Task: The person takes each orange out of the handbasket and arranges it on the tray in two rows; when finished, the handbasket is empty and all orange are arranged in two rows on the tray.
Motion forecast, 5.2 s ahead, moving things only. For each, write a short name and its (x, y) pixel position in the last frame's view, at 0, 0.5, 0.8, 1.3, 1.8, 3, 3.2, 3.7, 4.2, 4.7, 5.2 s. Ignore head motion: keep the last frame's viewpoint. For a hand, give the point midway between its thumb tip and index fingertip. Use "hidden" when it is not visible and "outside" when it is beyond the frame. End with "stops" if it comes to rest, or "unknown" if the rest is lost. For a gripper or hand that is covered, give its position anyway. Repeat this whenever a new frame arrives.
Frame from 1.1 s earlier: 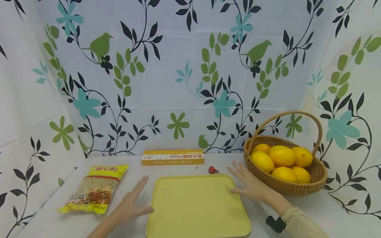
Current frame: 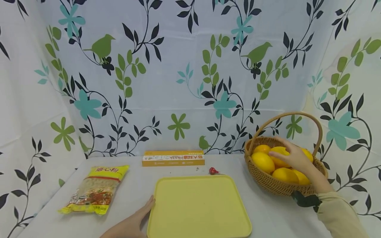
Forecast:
orange: (280, 157) (280, 156) (279, 155) (281, 156) (281, 154) (248, 154) (235, 154) (204, 159) (180, 165) (171, 173) (170, 179)
right hand: (269, 144) (270, 150) (275, 154) (276, 154) (277, 152) (249, 153) (235, 152) (203, 156) (179, 161) (170, 171) (168, 175)

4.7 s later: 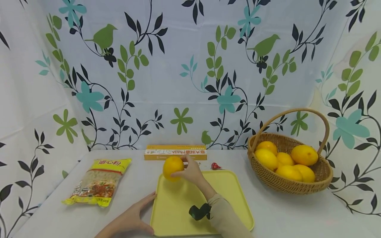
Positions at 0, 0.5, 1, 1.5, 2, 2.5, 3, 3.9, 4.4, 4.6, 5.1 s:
right hand: (172, 166) (170, 170) (169, 168) (168, 168) (173, 162) (190, 153) (216, 150) (259, 143) (263, 147) (263, 151) (262, 156)

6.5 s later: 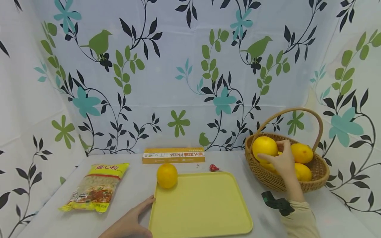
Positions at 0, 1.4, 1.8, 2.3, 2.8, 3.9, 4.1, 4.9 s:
orange: (265, 149) (209, 154) (200, 156) (192, 168) (190, 174) stops
right hand: (264, 147) (209, 154) (198, 156) (190, 166) (189, 171) (190, 171) (190, 171) (194, 161)

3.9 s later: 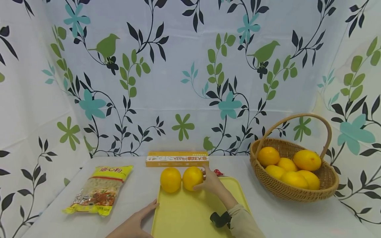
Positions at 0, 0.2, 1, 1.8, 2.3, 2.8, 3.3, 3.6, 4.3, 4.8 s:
orange: (295, 180) (295, 180) (295, 180) (295, 180) (295, 180) (295, 180) (292, 178) (292, 178) (295, 170) (302, 164)
right hand: (194, 175) (194, 176) (199, 166) (252, 157) (264, 157) (289, 163) (286, 172) (286, 175) (291, 166) (303, 159)

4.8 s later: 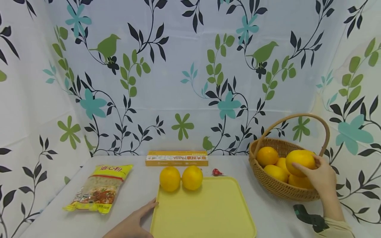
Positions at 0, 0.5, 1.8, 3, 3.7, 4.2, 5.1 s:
orange: (300, 163) (288, 161) (243, 172) (214, 176) (213, 180) stops
right hand: (301, 158) (287, 154) (240, 166) (212, 171) (210, 174) (211, 174) (221, 165)

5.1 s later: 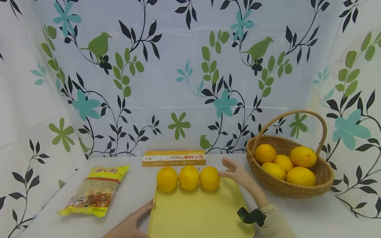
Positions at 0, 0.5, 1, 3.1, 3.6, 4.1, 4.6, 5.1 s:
orange: (303, 157) (303, 157) (303, 157) hidden hidden hidden (290, 149) (272, 156)
right hand: (218, 164) (235, 153) (261, 146) unknown

